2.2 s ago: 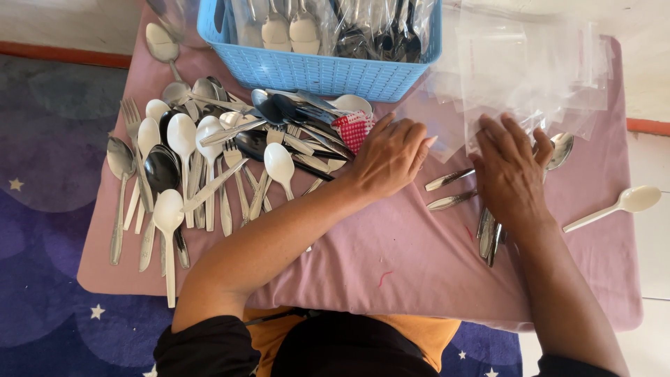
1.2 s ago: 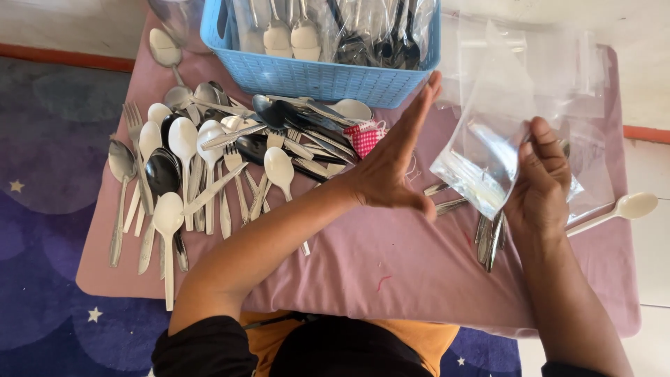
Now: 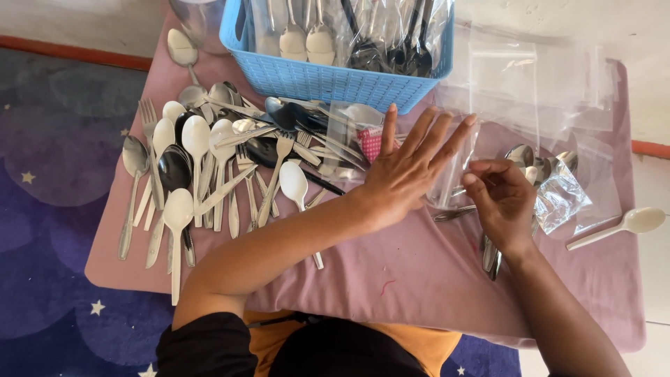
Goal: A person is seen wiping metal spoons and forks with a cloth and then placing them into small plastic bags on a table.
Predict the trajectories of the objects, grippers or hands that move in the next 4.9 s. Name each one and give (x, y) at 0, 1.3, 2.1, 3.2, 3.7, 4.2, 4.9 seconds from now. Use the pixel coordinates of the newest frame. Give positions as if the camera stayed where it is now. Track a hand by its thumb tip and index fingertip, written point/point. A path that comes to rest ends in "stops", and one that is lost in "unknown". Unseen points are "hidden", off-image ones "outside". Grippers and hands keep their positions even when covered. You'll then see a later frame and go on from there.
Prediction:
clear zip bag: (400, 155) (391, 153) (403, 155) (390, 143) (389, 143) (389, 142) (379, 138)
metal spoon: hidden hidden hidden hidden (470, 197) (490, 181) (563, 158)
left hand: (409, 170)/(466, 128) (436, 164)/(476, 142) (459, 186)/(486, 162) (431, 161)/(462, 128) (434, 161)/(459, 125) (439, 156)/(458, 125) (444, 182)/(445, 110)
right hand: (468, 178)/(473, 169) (447, 185)/(459, 177) (448, 219)/(440, 193) (444, 204)/(445, 196) (454, 210)/(451, 196) (453, 193)/(456, 199) (654, 180)/(622, 181)

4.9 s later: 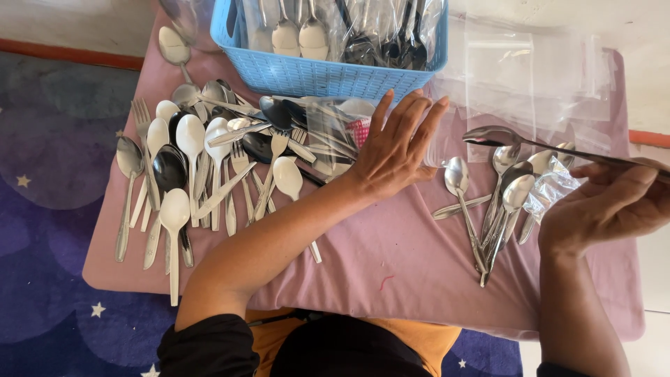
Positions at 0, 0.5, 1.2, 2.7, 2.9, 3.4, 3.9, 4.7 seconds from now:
clear zip bag: (375, 134) (376, 136) (391, 151) (383, 140) (382, 139) (371, 133) (372, 132) (380, 137)
metal spoon: (560, 150) (476, 157) (399, 172) (378, 161) (377, 161) (368, 155) (369, 154) (374, 157)
metal spoon: (468, 215) (468, 215) (468, 215) (471, 221) (481, 211) (491, 183) (479, 161) (421, 160)
left hand: (441, 177)/(441, 104) (431, 133)/(449, 114) (468, 164)/(475, 141) (457, 143)/(469, 129) (456, 140)/(469, 126) (442, 126)/(458, 109) (440, 126)/(460, 109) (459, 142)/(464, 120)
right hand: (651, 170)/(619, 171) (526, 160)/(550, 164) (456, 182)/(467, 180) (461, 222)/(476, 218) (464, 201)/(475, 208) (489, 178)/(488, 182) (494, 170)/(492, 163) (482, 180)/(487, 182)

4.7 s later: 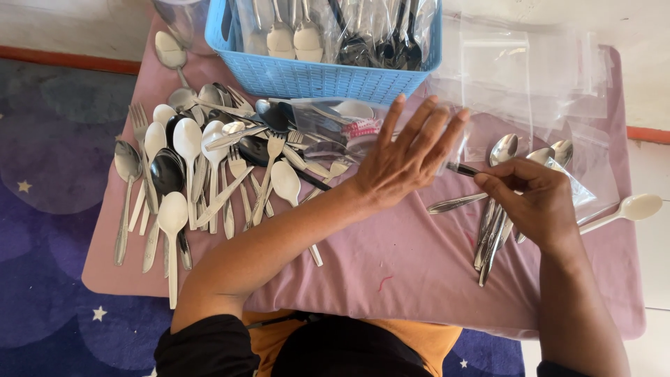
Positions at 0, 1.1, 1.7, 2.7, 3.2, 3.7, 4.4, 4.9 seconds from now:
clear zip bag: (377, 136) (406, 165) (475, 130) (491, 121) (480, 124) (473, 104) (420, 229) (421, 225)
metal spoon: (372, 157) (393, 188) (451, 159) (461, 152) (451, 156) (455, 135) (406, 224) (405, 226)
metal spoon: (419, 159) (393, 164) (470, 127) (483, 112) (466, 111) (462, 88) (447, 233) (443, 233)
left hand: (456, 140)/(460, 118) (472, 184)/(495, 163) (459, 146)/(434, 84) (423, 106)/(417, 119) (419, 111)/(420, 111) (413, 102)/(411, 101) (442, 164)/(435, 160) (439, 171)/(435, 166)
right hand: (480, 179)/(485, 180) (459, 194)/(470, 211) (522, 149)/(522, 150) (546, 146)/(540, 149) (526, 152)/(526, 151) (543, 148)/(541, 127) (452, 176)/(454, 171) (447, 175)/(447, 172)

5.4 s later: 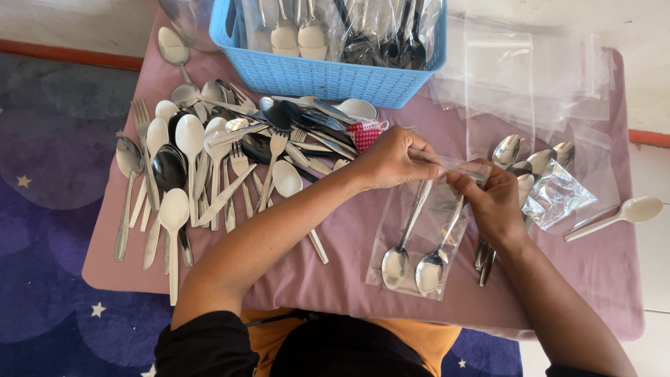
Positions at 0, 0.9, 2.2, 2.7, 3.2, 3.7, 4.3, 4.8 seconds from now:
clear zip bag: (424, 225) (438, 199) (285, 12) stops
metal spoon: (409, 227) (422, 205) (258, 8) (270, 5) stops
metal spoon: (447, 235) (461, 207) (299, 8) (308, 10) stops
clear zip bag: (499, 91) (499, 91) (499, 91) (499, 91) (499, 91) (499, 91) (496, 72) (496, 95)
left hand: (440, 172)/(442, 167) (427, 130)/(440, 134) (420, 135)/(419, 153) (407, 145)/(408, 146) (423, 124)/(433, 142) (424, 126)/(434, 143) (435, 138)/(436, 150) (459, 54)/(471, 33)
right hand: (445, 173)/(449, 173) (436, 193)/(451, 205) outside outside unknown

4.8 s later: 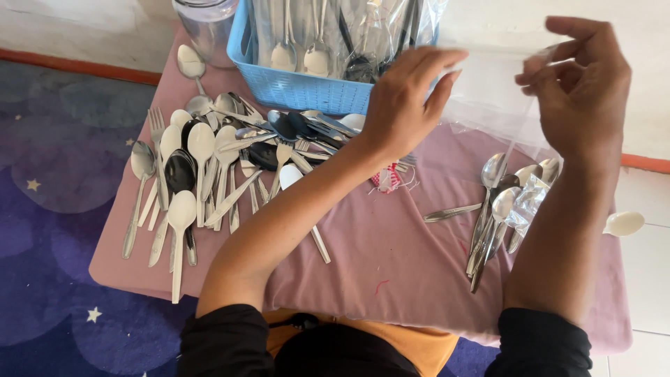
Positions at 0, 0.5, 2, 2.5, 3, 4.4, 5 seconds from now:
clear zip bag: (487, 113) (478, 134) (508, 195) (512, 212) (468, 205) (391, 133) (380, 164)
left hand: (453, 76)/(463, 58) (483, 79)/(482, 49) (490, 104)/(486, 104) (486, 102)/(484, 99) (484, 96)/(484, 105) (446, 179)/(458, 82) (427, 198)/(439, 124)
right hand: (545, 73)/(551, 30) (527, 83)/(542, 49) (614, 75)/(532, 59) (516, 105)/(513, 99) (524, 138)/(500, 133) (457, 151)/(449, 137) (494, 172)/(496, 161)

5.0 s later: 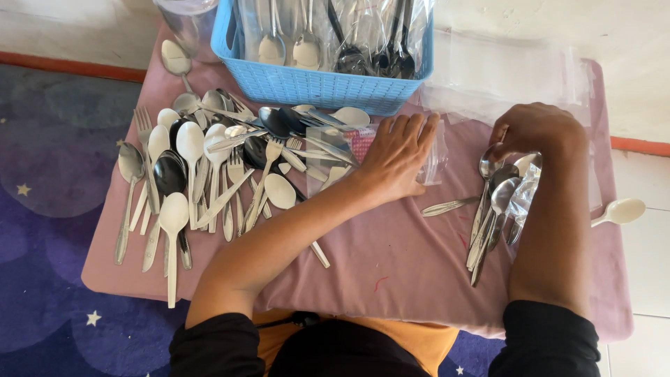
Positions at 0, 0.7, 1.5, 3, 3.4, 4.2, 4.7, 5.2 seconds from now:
clear zip bag: (375, 157) (369, 156) (367, 148) (375, 127) (375, 129) (379, 130) (368, 127) (355, 115)
metal spoon: (485, 194) (447, 144) (470, 137) (392, 152) (392, 152) (386, 152) (370, 147) (357, 142)
left hand: (423, 190)/(434, 114) (412, 182)/(425, 113) (425, 170)/(425, 93) (449, 113)/(459, 82) (457, 114)/(464, 82) (464, 126)/(465, 83) (418, 114)/(447, 72) (432, 136)/(431, 57)
right hand: (491, 161)/(493, 150) (439, 157)/(455, 147) (480, 144)/(472, 137) (474, 150)/(457, 143) (476, 149)/(456, 141) (464, 146)/(480, 130) (453, 133)/(472, 116) (478, 166)/(489, 147)

